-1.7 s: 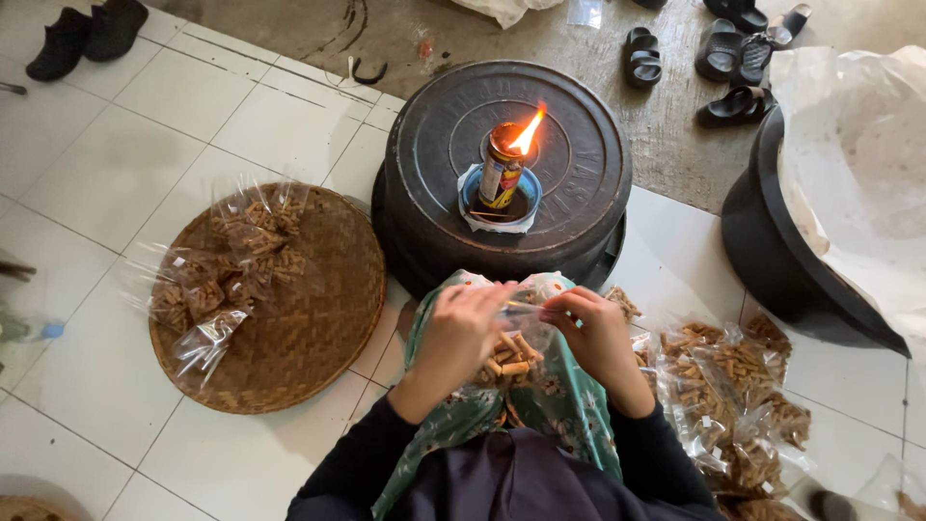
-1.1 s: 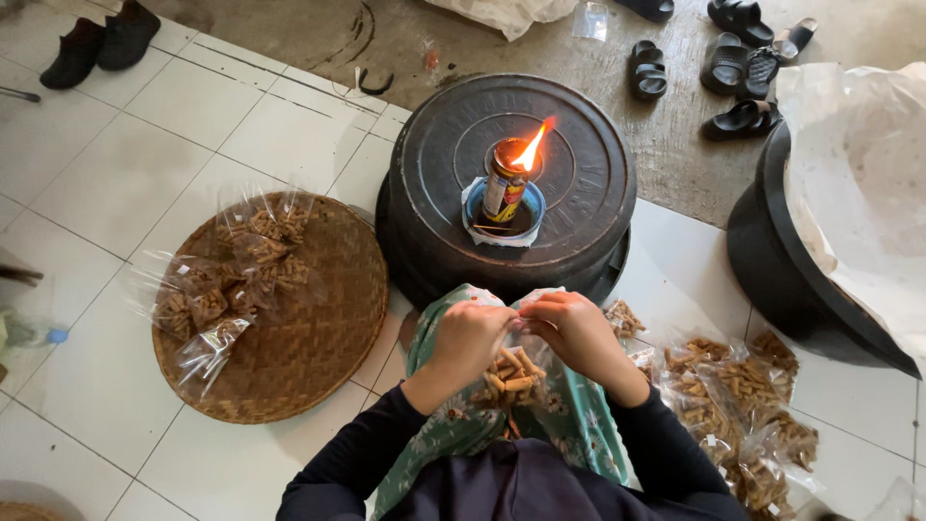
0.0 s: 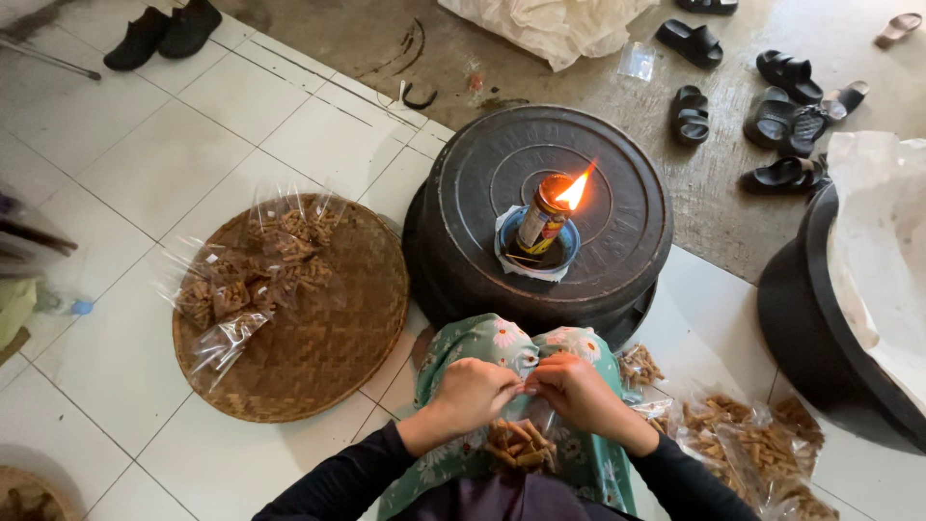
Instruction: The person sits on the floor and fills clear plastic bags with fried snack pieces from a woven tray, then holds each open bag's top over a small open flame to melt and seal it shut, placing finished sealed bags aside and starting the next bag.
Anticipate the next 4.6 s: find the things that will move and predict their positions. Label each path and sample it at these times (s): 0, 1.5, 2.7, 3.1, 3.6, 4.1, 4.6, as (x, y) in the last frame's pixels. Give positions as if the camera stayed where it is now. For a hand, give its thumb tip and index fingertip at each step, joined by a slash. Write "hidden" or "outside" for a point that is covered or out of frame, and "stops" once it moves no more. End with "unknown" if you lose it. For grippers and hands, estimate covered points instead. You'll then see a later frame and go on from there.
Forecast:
clear plastic bag of fried snacks: (519, 437) (513, 452) (523, 436) (547, 343) (556, 281) (553, 277) (547, 278)
left hand: (521, 392)/(517, 389) (500, 412)/(497, 416) (522, 389)/(524, 383) (538, 312)/(542, 313) (530, 245)/(529, 249) (521, 250)/(523, 248) (511, 241)/(516, 244)
right hand: (534, 393)/(532, 390) (548, 411)/(553, 407) (552, 385)/(541, 381) (583, 312)/(568, 309) (585, 232)/(577, 232) (578, 230)/(572, 231) (571, 225)/(567, 224)

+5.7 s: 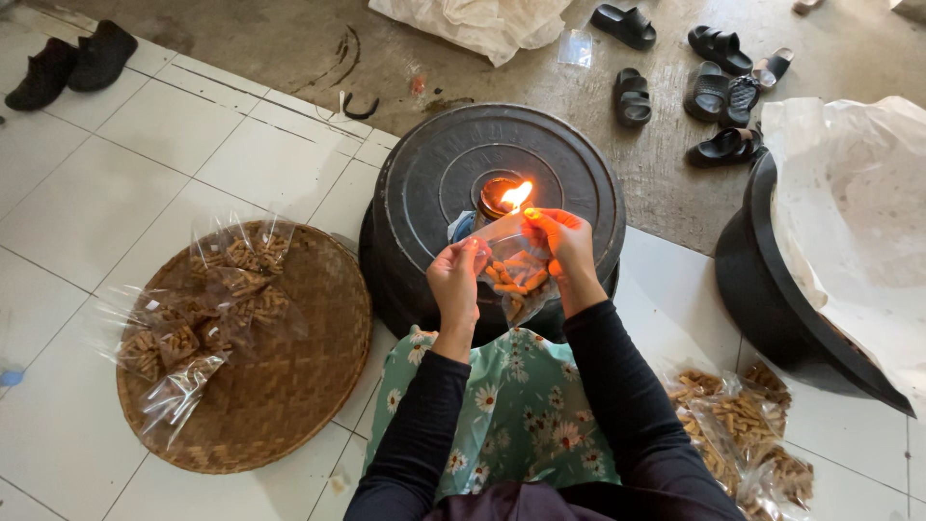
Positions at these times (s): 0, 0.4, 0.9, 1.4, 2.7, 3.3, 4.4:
clear plastic bag of fried snacks: (514, 266) (514, 269) (519, 265) (523, 261) (537, 252) (548, 249) (568, 248)
left hand: (470, 241)/(478, 240) (466, 247)/(475, 251) (472, 242)/(480, 246) (477, 241)/(482, 242) (491, 224)/(495, 223) (505, 218)/(507, 218) (527, 218)/(531, 215)
right hand: (535, 213)/(531, 214) (532, 218)/(525, 218) (539, 213)/(534, 212) (543, 208)/(539, 207) (556, 193)/(555, 195) (572, 191)/(571, 193) (597, 189)/(596, 192)

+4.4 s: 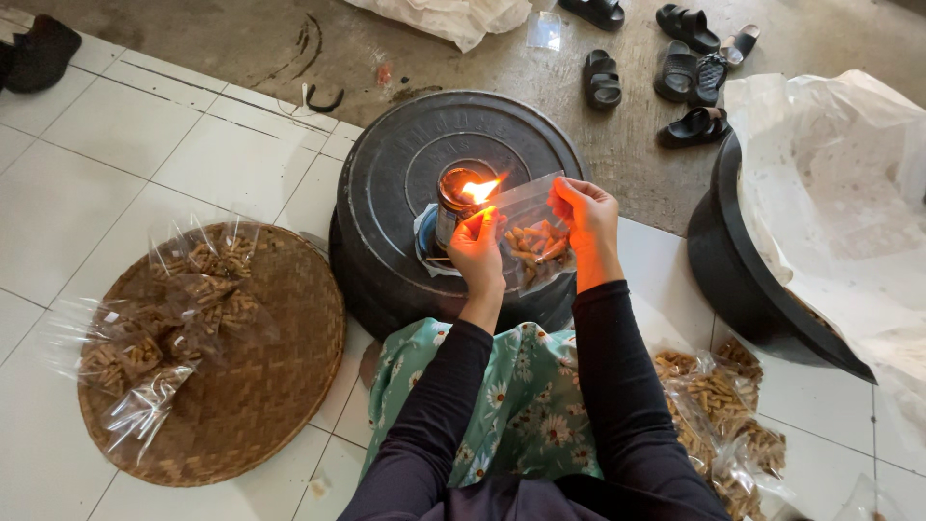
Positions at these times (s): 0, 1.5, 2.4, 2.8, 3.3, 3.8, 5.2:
clear plastic bag of fried snacks: (534, 236) (483, 245) (494, 234) (508, 232) (520, 233) (531, 231) (458, 272)
left hand: (491, 207)/(495, 204) (433, 226)/(432, 227) (447, 205)/(447, 206) (459, 199)/(460, 198) (471, 196)/(477, 198) (487, 196)/(489, 197) (412, 256)/(411, 258)
right hand: (560, 174)/(559, 177) (499, 184)/(495, 183) (514, 170)/(514, 171) (525, 168)/(525, 170) (540, 166)/(539, 168) (557, 169)/(557, 170) (489, 219)/(484, 215)

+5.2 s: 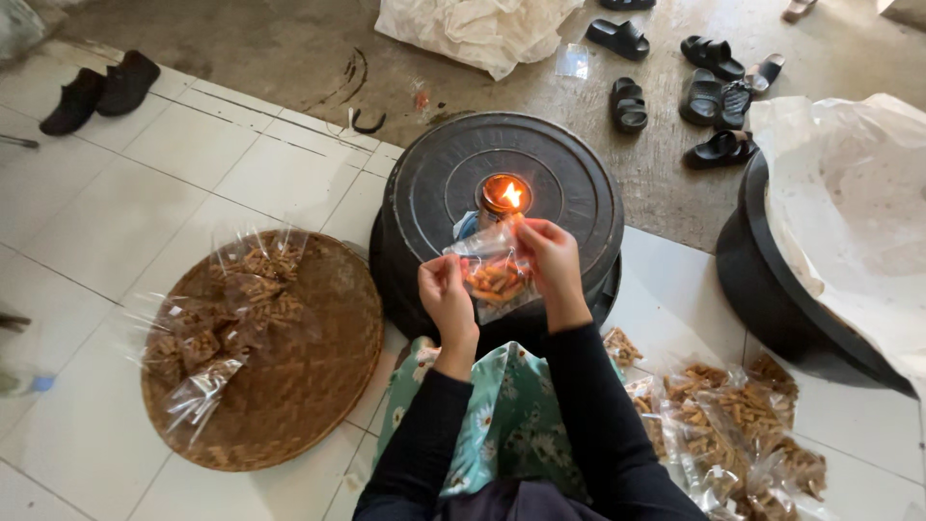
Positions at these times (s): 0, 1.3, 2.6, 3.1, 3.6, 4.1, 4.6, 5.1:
clear plastic bag of fried snacks: (493, 272) (493, 440) (637, 412) hidden hidden hidden hidden hidden
clear plastic bag of fried snacks: (282, 310) (282, 310) (282, 310) (282, 310) (295, 321) (430, 323) (489, 335) (484, 352)
left hand: (451, 256)/(450, 258) (481, 411)/(476, 405) (401, 382)/(394, 366) (332, 349)/(320, 341) (299, 324)/(294, 322) (391, 319)/(383, 310) (465, 324)/(458, 313) (446, 321)/(450, 316)
right hand: (523, 223)/(518, 221) (493, 421)/(488, 393) (649, 388)/(640, 375) unknown

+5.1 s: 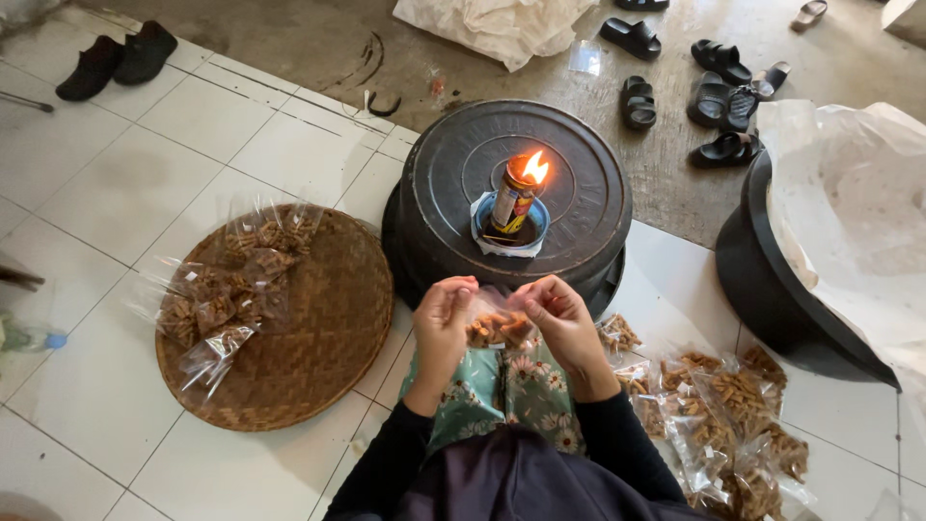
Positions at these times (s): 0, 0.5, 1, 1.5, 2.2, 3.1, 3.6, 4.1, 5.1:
left hand: (466, 288)/(470, 284) (484, 291)/(483, 281) (502, 306)/(500, 295) (504, 299)/(496, 291) (507, 291)/(504, 288) (486, 302)/(480, 300) (476, 287)/(473, 287) (499, 292)/(500, 285) (494, 306)/(494, 305)
right hand: (531, 303)/(535, 299) (551, 293)/(550, 286) (548, 304)/(549, 291) (540, 294)/(541, 287) (521, 289)/(520, 286) (533, 298)/(536, 297) (539, 282)/(539, 247) (515, 295)/(526, 263) (533, 285)/(526, 294)

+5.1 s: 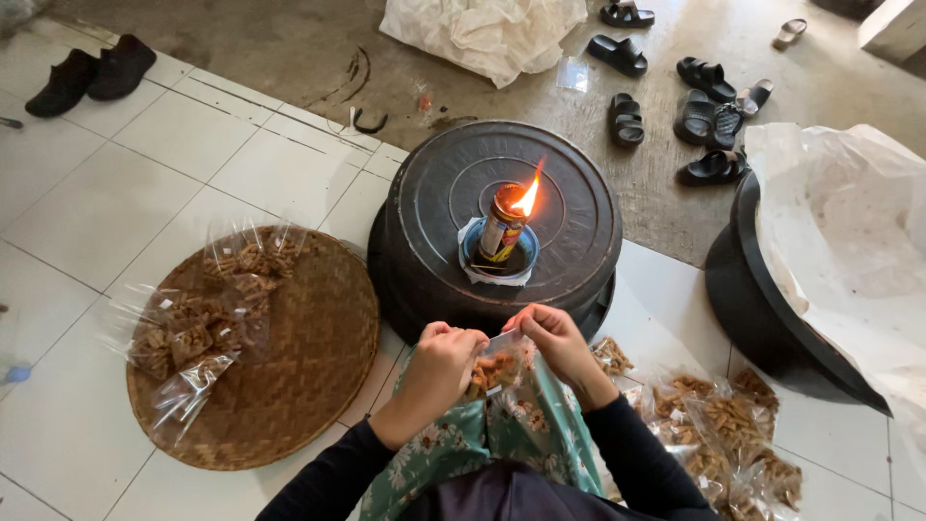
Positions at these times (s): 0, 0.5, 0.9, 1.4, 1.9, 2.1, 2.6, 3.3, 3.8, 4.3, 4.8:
clear plastic bag of fried snacks: (493, 368) (506, 323) (525, 285) (521, 278) (522, 276) (522, 274) (532, 268) (537, 265) (540, 260) (542, 257) (548, 256)
left hand: (482, 344)/(481, 343) (497, 281)/(494, 282) (502, 249)/(503, 254) (497, 243)/(498, 248) (498, 240)/(499, 247) (501, 237)/(502, 248) (502, 237)/(506, 242) (501, 233)/(504, 238) (503, 231)/(501, 236) (510, 231)/(507, 235) (512, 227)/(512, 231)
right hand: (523, 318)/(515, 327) (536, 281)/(527, 278) (536, 235)/(532, 237) (531, 228)/(528, 229) (532, 226)/(528, 227) (534, 224)/(531, 224) (541, 218)/(537, 220) (547, 212)/(544, 213) (553, 208)/(552, 210) (560, 206)/(559, 209) (566, 205)/(565, 206)

